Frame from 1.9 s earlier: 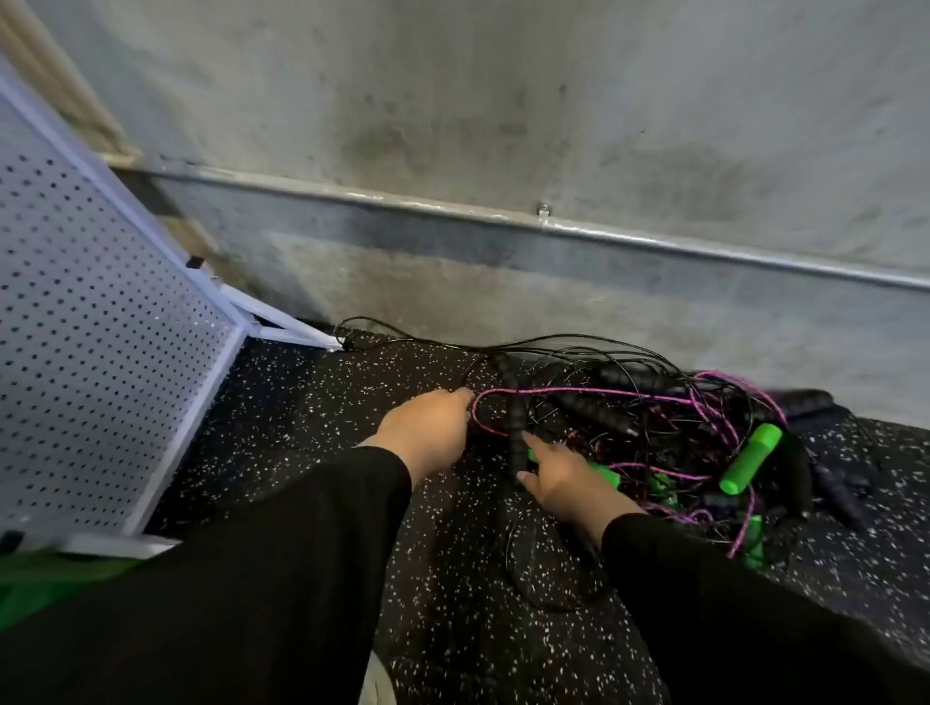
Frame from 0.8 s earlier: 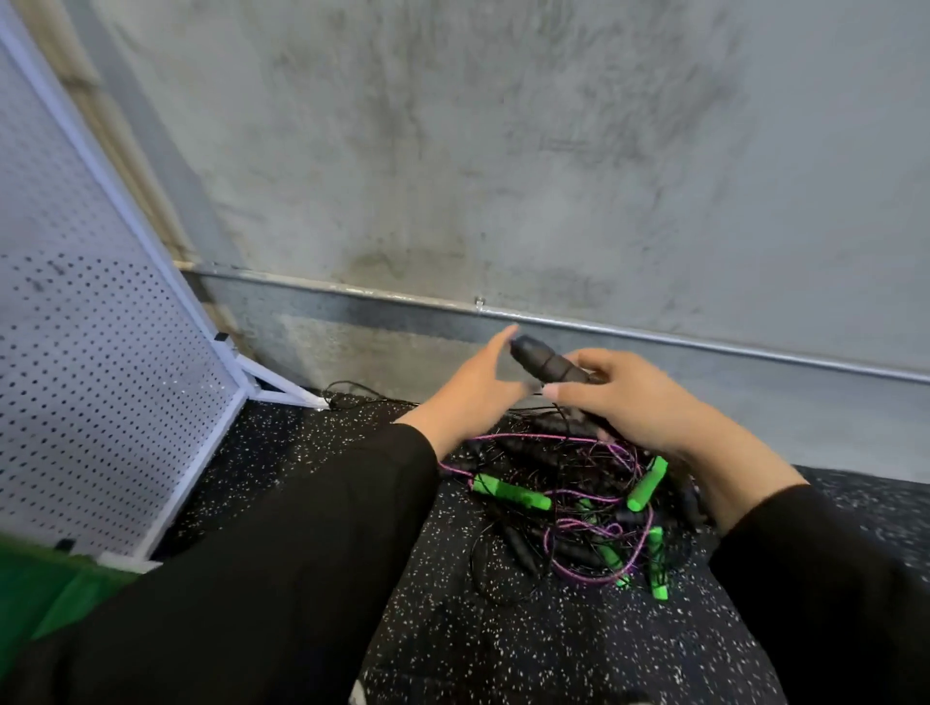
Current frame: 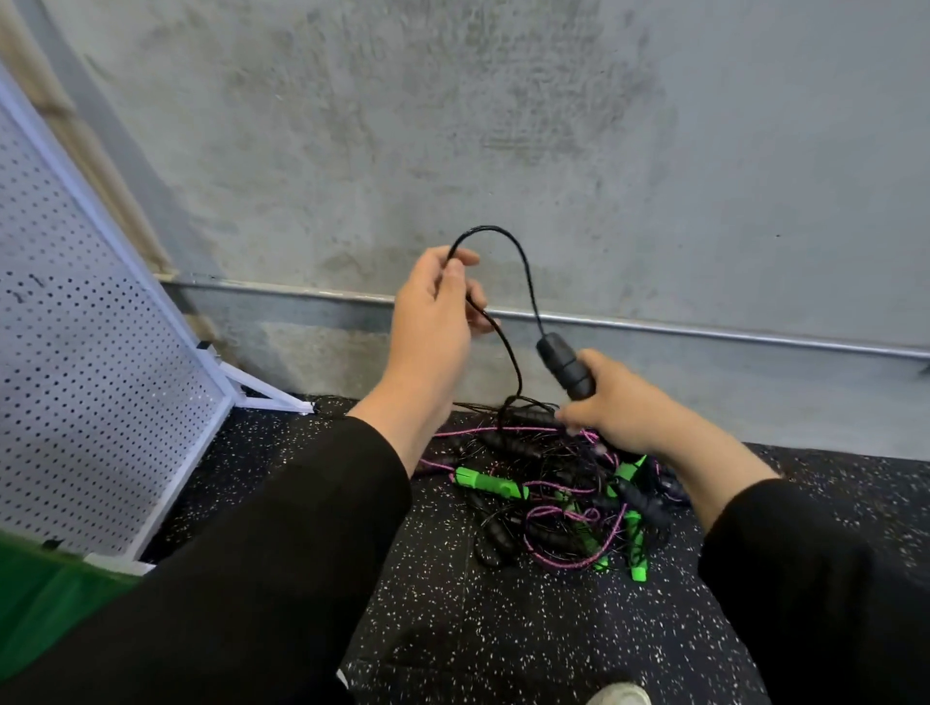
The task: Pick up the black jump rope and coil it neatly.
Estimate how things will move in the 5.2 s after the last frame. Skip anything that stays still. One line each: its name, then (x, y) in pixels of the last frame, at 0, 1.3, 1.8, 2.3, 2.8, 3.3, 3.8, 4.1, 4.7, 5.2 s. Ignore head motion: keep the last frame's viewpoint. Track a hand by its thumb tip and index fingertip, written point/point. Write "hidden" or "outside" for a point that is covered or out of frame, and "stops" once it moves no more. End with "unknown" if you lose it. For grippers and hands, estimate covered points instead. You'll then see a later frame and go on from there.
black jump rope: (571, 372) (533, 375) (543, 361) (522, 374) (523, 371) (520, 364) (522, 359) (546, 315) (533, 323) (537, 317)
left hand: (451, 266)/(479, 265) (465, 308)/(484, 315) (516, 389)/(519, 400) (463, 324)/(474, 331) (501, 336)/(495, 366) (494, 331)/(491, 354) (448, 274)/(484, 296) (484, 291)/(509, 303) (509, 318)/(508, 351) (462, 284)/(493, 313)
right hand: (562, 416)/(565, 383) (495, 379)/(508, 366) (505, 344)/(517, 340) (515, 374)/(516, 363) (498, 338)/(507, 345) (488, 350)/(487, 346) (505, 358)/(491, 355) (524, 306)/(511, 309) (515, 338)/(519, 310) (520, 312)/(517, 310)

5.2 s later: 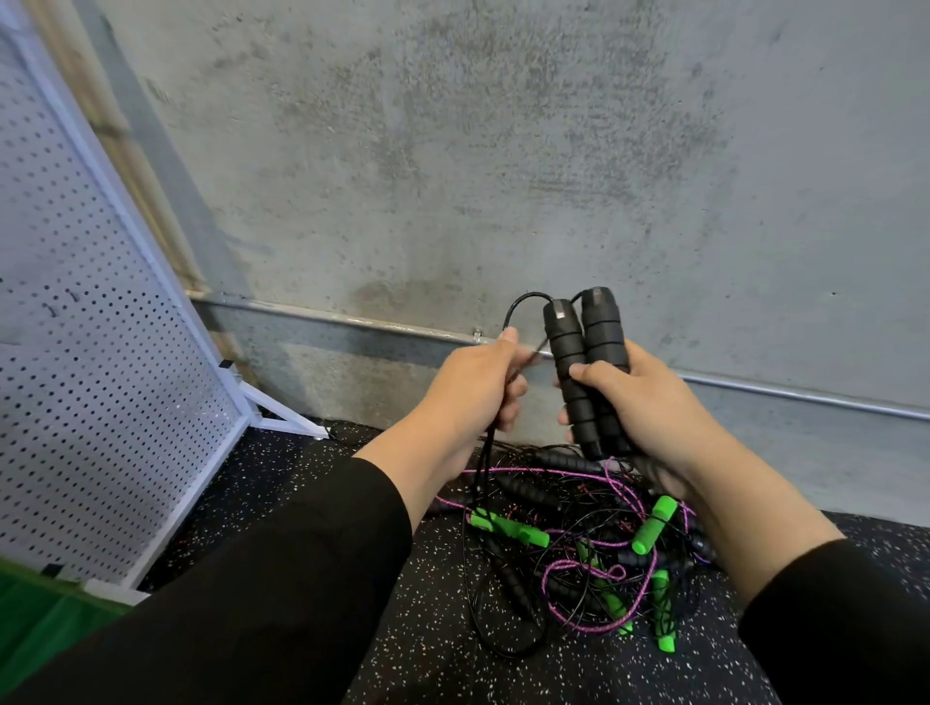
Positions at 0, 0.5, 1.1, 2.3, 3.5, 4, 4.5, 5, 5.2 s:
black jump rope: (590, 372) (592, 361) (563, 365) (566, 392) (520, 382) (574, 406) (586, 371) (528, 372) (524, 367)
left hand: (512, 331)/(540, 362) (514, 339)/(531, 355) (550, 339)/(543, 384) (542, 344)/(539, 389) (521, 333)/(510, 382) (553, 354)/(544, 400) (537, 345)/(550, 405) (531, 325)/(538, 392) (518, 330)/(520, 376)
right hand: (573, 366)/(569, 362) (607, 329)/(546, 351) (541, 389)/(551, 351) (555, 403)/(538, 379) (511, 419)/(505, 343) (577, 350)/(529, 423) (581, 347)/(587, 355) (523, 402)/(519, 335) (526, 384)/(548, 319)

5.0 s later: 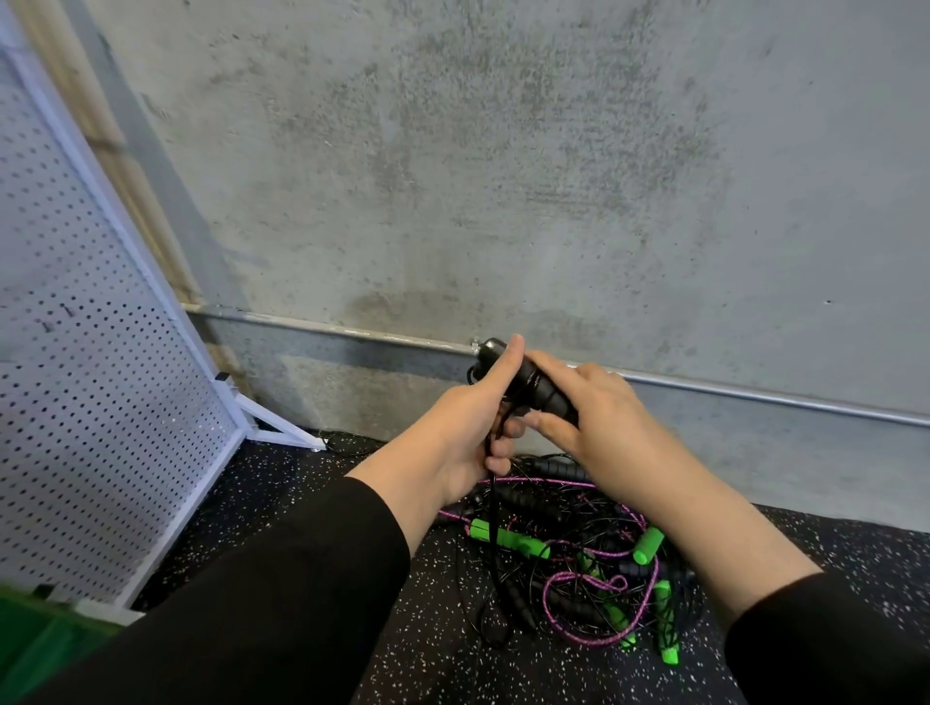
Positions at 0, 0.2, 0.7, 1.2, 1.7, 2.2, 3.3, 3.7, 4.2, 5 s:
black jump rope: (527, 385) (524, 380) (537, 382) (545, 362) (559, 379) (584, 356) (554, 379) (599, 323) (543, 353) (538, 364)
left hand: (530, 339)/(537, 406) (517, 343)/(519, 390) (506, 333)/(510, 384) (516, 338)/(522, 376) (539, 372)/(528, 398) (527, 360)/(533, 412) (528, 359)/(526, 395) (527, 352)/(543, 389) (536, 338)/(542, 393) (530, 349)/(520, 388)
right hand: (522, 416)/(518, 348) (525, 397)/(546, 331) (569, 366)/(510, 401) (570, 364)/(544, 348) (573, 370)/(554, 376) (590, 367)/(594, 337) (586, 369)/(538, 387) (626, 331)/(600, 327) (553, 386)/(556, 325) (584, 365)/(529, 396)

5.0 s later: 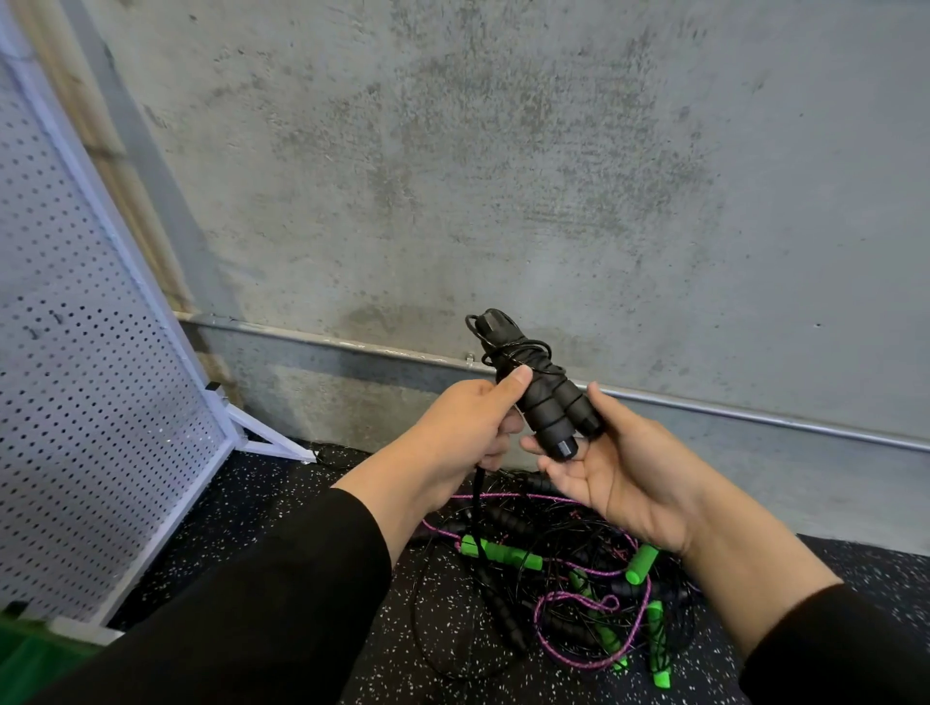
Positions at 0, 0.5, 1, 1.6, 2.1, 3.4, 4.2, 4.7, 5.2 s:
black jump rope: (535, 382) (570, 332) (557, 355) (518, 377) (542, 358) (538, 372) (544, 362) (536, 366) (525, 381)
left hand: (527, 368)/(516, 407) (533, 387)/(538, 418) (525, 379)/(536, 408) (512, 368)/(510, 400) (545, 373)/(532, 401) (535, 355)/(534, 401) (532, 366)/(529, 403) (532, 357)/(534, 416) (528, 366)/(521, 407)
right hand: (580, 384)/(524, 414) (611, 350)/(592, 348) (585, 376)/(580, 350) (544, 383)/(561, 366) (590, 357)/(540, 376) (542, 411)/(568, 352) (595, 363)/(555, 373) (559, 390)/(555, 369) (566, 377)/(574, 364)

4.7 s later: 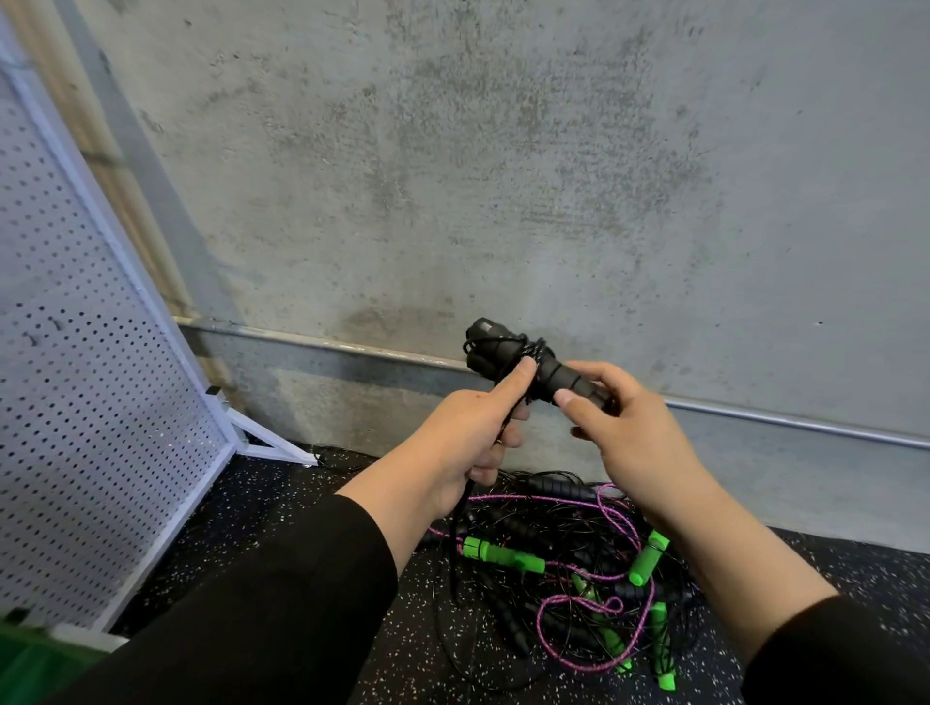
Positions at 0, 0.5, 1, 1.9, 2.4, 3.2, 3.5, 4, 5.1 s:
black jump rope: (535, 368) (524, 382) (544, 365) (516, 376) (527, 373) (531, 378) (542, 388) (572, 369) (545, 372)
left hand: (531, 359)/(534, 418) (527, 368)/(520, 409) (531, 358)/(536, 402) (520, 357)/(518, 417) (531, 361)/(525, 392) (523, 368)/(508, 407) (536, 376)/(516, 407) (540, 371)/(542, 415) (533, 357)/(542, 399)
right hand: (558, 392)/(554, 370) (565, 379)/(573, 365) (589, 368)/(548, 379) (528, 422)/(534, 378) (544, 402)/(529, 406) (539, 424)/(562, 384) (571, 376)/(555, 390) (590, 371)/(579, 372) (553, 403)/(569, 367)

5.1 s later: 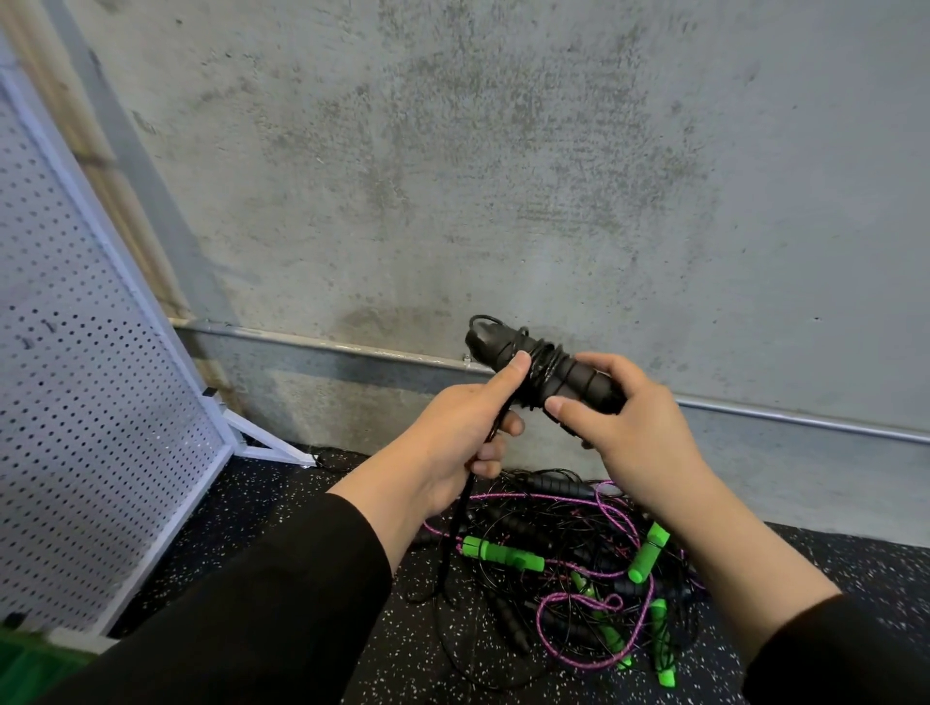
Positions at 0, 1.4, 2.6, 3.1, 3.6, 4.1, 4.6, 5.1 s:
black jump rope: (542, 371) (530, 378) (550, 400) (563, 383) (528, 384) (548, 402) (538, 410) (553, 398)
left hand: (529, 355)/(539, 397) (523, 355)/(531, 406) (533, 380)/(518, 409) (530, 384)/(533, 414) (522, 361)/(521, 409) (530, 368)/(527, 414) (534, 377)/(521, 418) (539, 372)/(533, 423)
right hand: (550, 402)/(566, 365) (543, 398)/(556, 356) (586, 369)/(550, 400) (567, 390)/(573, 364) (529, 405)/(538, 365) (543, 397)/(555, 367) (542, 399)/(549, 369) (537, 405)/(556, 364)

